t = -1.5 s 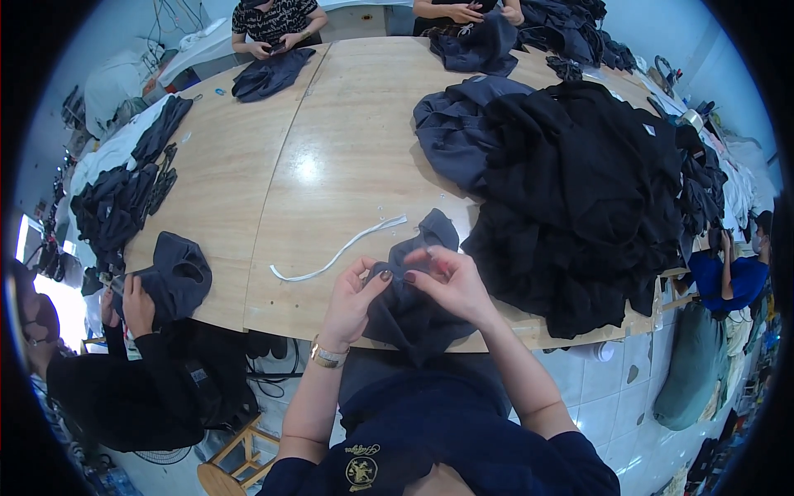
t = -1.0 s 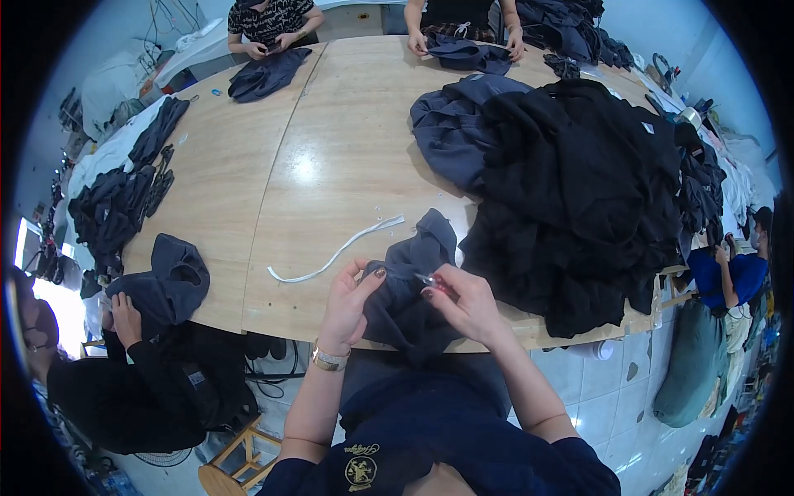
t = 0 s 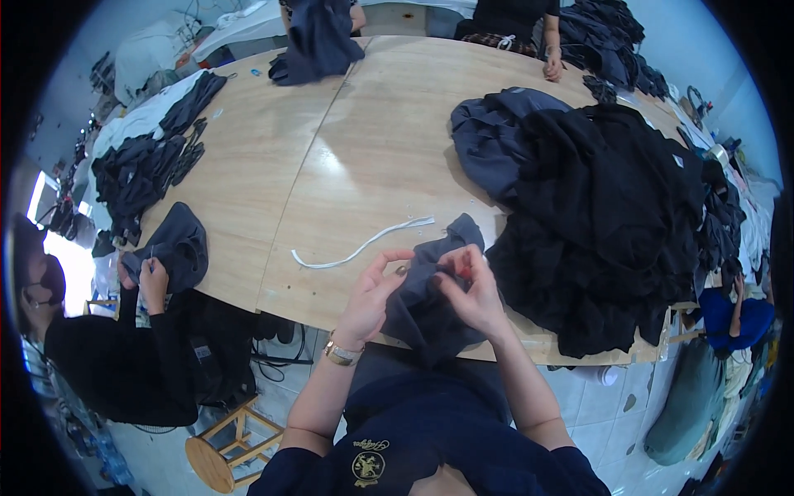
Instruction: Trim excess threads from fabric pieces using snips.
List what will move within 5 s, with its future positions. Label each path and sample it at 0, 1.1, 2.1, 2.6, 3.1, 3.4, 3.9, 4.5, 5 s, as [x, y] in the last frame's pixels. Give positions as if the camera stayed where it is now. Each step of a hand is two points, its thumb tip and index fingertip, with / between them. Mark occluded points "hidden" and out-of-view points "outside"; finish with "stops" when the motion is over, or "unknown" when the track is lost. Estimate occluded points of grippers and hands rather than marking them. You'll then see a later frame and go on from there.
red-handled thread snips: [457, 264] [489, 220] [505, 214] [506, 219] [506, 224] [507, 227] [568, 247] [505, 255] [516, 260]
grey shorts with white drawstring: [434, 298] [444, 290] [443, 276] [437, 269] [452, 279] [416, 280] [387, 280] [394, 284] [406, 305]
left hand: [402, 273]/[410, 255] [402, 278]/[397, 269] [385, 268]/[399, 268] [366, 250]/[382, 246] [389, 251]/[406, 248] [331, 267]/[378, 259] [296, 270]/[291, 259] [362, 302]/[360, 288] [324, 280]/[320, 270]
right hand: [438, 278]/[460, 273] [464, 248]/[469, 236] [488, 224]/[492, 220] [501, 216]/[491, 213] [504, 225]/[490, 223] [479, 239]/[490, 241] [538, 238]/[546, 250] [471, 270]/[488, 269] [493, 265]/[506, 264]

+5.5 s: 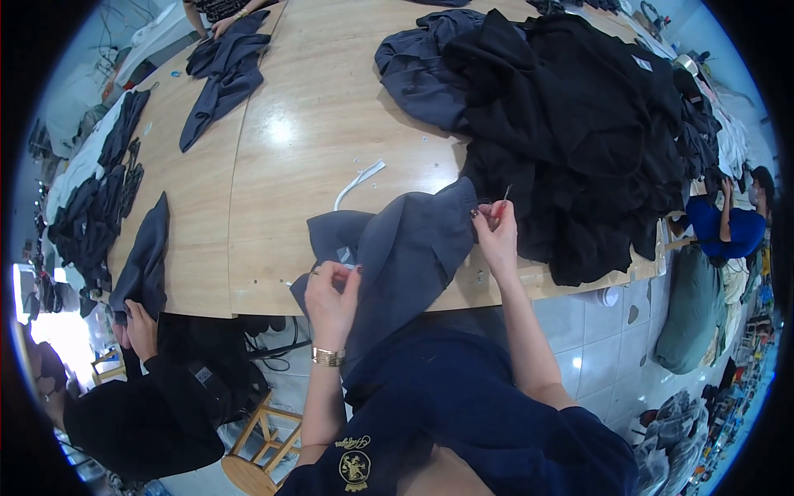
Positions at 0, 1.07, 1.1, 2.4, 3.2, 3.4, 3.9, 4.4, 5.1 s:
red-handled thread snips: [502, 203] [483, 219] [477, 223] [565, 209] [547, 199] [543, 196] [568, 209] [608, 123] [516, 115]
grey shorts with white drawstring: [395, 260] [372, 256] [371, 256] [380, 254] [238, 180] [99, 168] [100, 207] stops
left hand: [355, 270]/[344, 275] [317, 249]/[328, 246] [320, 250]/[331, 248] [343, 253]/[356, 242] [165, 169]/[176, 159] [59, 192]/[67, 192] [233, 182]/[218, 180] [365, 254]/[347, 232] [375, 247]/[360, 234]
right hand: [475, 213]/[488, 211] [464, 230]/[475, 232] [463, 230]/[473, 231] [550, 201]/[548, 199] [535, 196]/[532, 196] [525, 193]/[523, 192] [559, 200]/[555, 195] [603, 122]/[614, 120] [439, 139]/[443, 134]

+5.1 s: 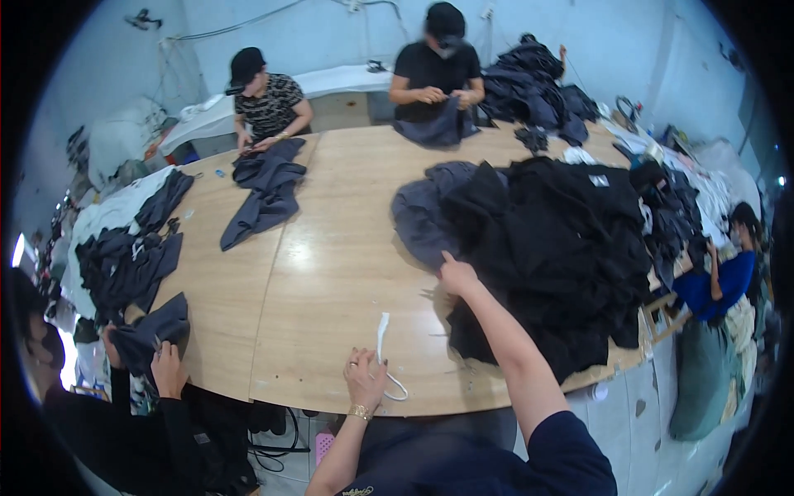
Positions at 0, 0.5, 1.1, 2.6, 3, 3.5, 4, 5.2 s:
red-handled thread snips: [502, 255] [442, 261] [406, 354] [442, 370] [452, 373] [454, 370] [443, 367] [427, 367]
grey shorts with elastic waistband: [424, 223] [419, 231] [367, 335] [394, 318] stops
loose white drawstring: [381, 360] [384, 357] [405, 396] [325, 237] stops
left hand: [385, 366]/[373, 354] [392, 364]/[379, 352] [354, 373]/[346, 363] [406, 362]/[422, 361] [403, 362]/[412, 354] [402, 355]/[407, 344] [408, 362]/[414, 355] [394, 352]/[409, 351]
right hand: [442, 278]/[446, 274] [440, 262]/[439, 264] [407, 357]/[401, 354] [427, 367]/[440, 371] [433, 368]/[438, 373] [434, 375]/[443, 372] [423, 374]/[428, 378] [428, 376]/[437, 365]

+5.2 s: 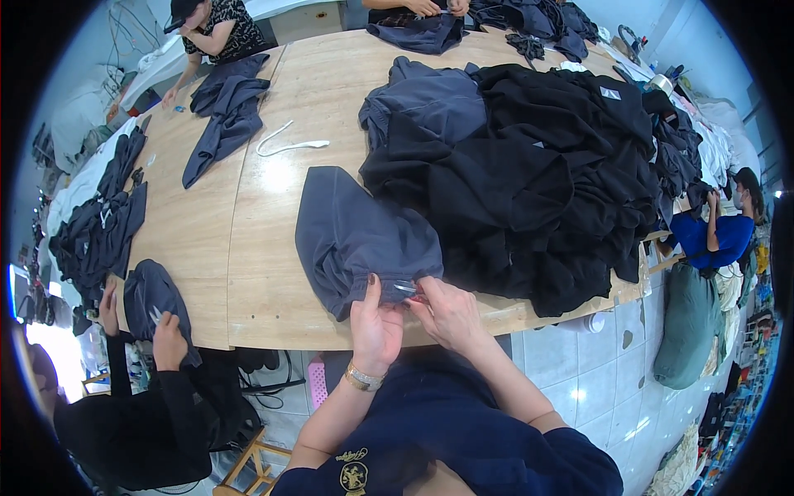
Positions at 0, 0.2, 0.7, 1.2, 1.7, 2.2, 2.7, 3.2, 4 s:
red-handled thread snips: [411, 293] [411, 292] [427, 280] [403, 304] [423, 279] [417, 283] [418, 280] [416, 287] [414, 277]
left hand: [370, 278]/[388, 275] [371, 279]/[389, 276] [370, 279]/[389, 272] [388, 286]/[390, 281] [371, 275]/[385, 266] [373, 278]/[385, 270] [373, 278]/[385, 269] [370, 276]/[386, 271] [383, 287]/[388, 276]
right hand: [413, 303]/[422, 290] [413, 303]/[425, 292] [419, 295]/[429, 282] [422, 292]/[415, 275] [424, 289]/[432, 281] [419, 293]/[432, 287] [421, 290]/[432, 281] [419, 297]/[430, 290] [404, 288]/[413, 289]

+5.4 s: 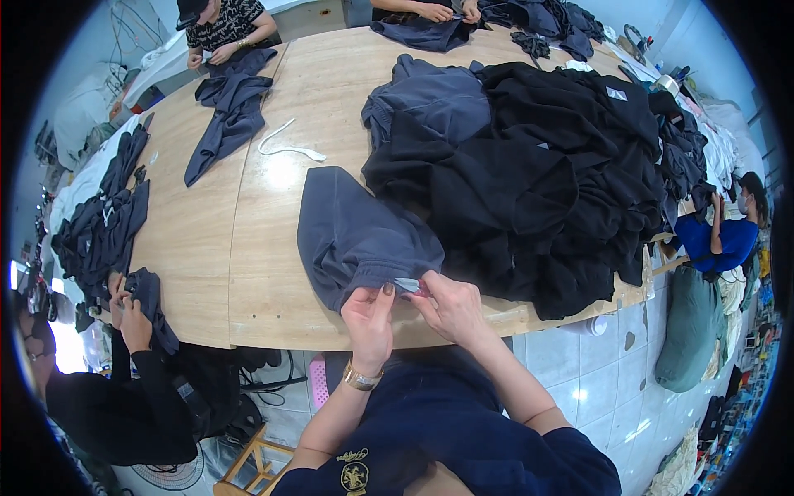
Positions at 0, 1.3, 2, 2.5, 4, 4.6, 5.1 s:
red-handled thread snips: [412, 286] [415, 283] [412, 287] [411, 290] [432, 293] [395, 347] [418, 291]
left hand: [386, 290]/[387, 277] [376, 284]/[378, 267] [375, 284]/[375, 268] [376, 284]/[376, 268] [373, 283]/[382, 266] [376, 282]/[384, 266] [369, 281]/[383, 268]
right hand: [409, 296]/[429, 290] [410, 294]/[424, 291] [407, 295]/[425, 294] [407, 299]/[425, 298] [408, 300]/[425, 297] [395, 337]/[398, 330] [412, 288]/[415, 264]

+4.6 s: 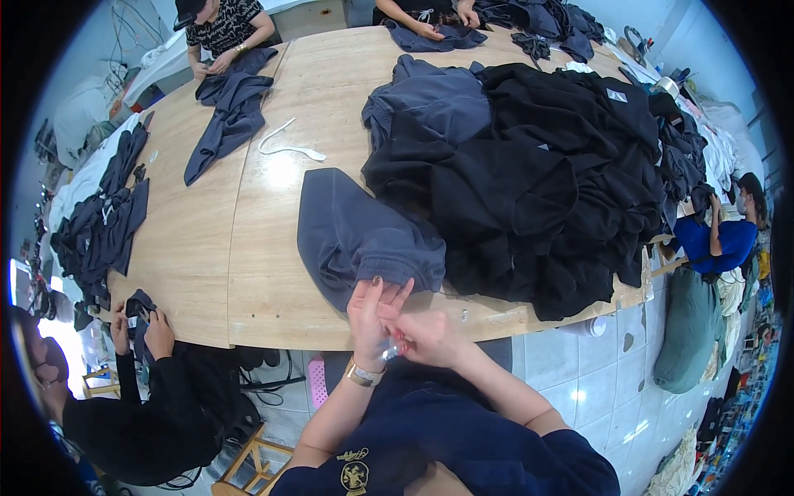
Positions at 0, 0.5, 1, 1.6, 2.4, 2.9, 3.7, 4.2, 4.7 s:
red-handled thread snips: [395, 347] [418, 291] [433, 264] [414, 275] [447, 251] [430, 273] [418, 280] [417, 281] [435, 275]
left hand: [376, 282]/[385, 266] [369, 280]/[383, 268] [378, 273]/[386, 261] [376, 278]/[388, 269] [371, 276]/[389, 271] [361, 273]/[382, 262] [361, 275]/[380, 265] unknown
right hand: [395, 337]/[398, 329] [412, 288]/[416, 264] [419, 278]/[418, 290] [400, 276]/[417, 276] [434, 269]/[432, 274] [426, 283]/[440, 276] [418, 291]/[436, 283] [418, 291]/[436, 281] [407, 288]/[427, 279]

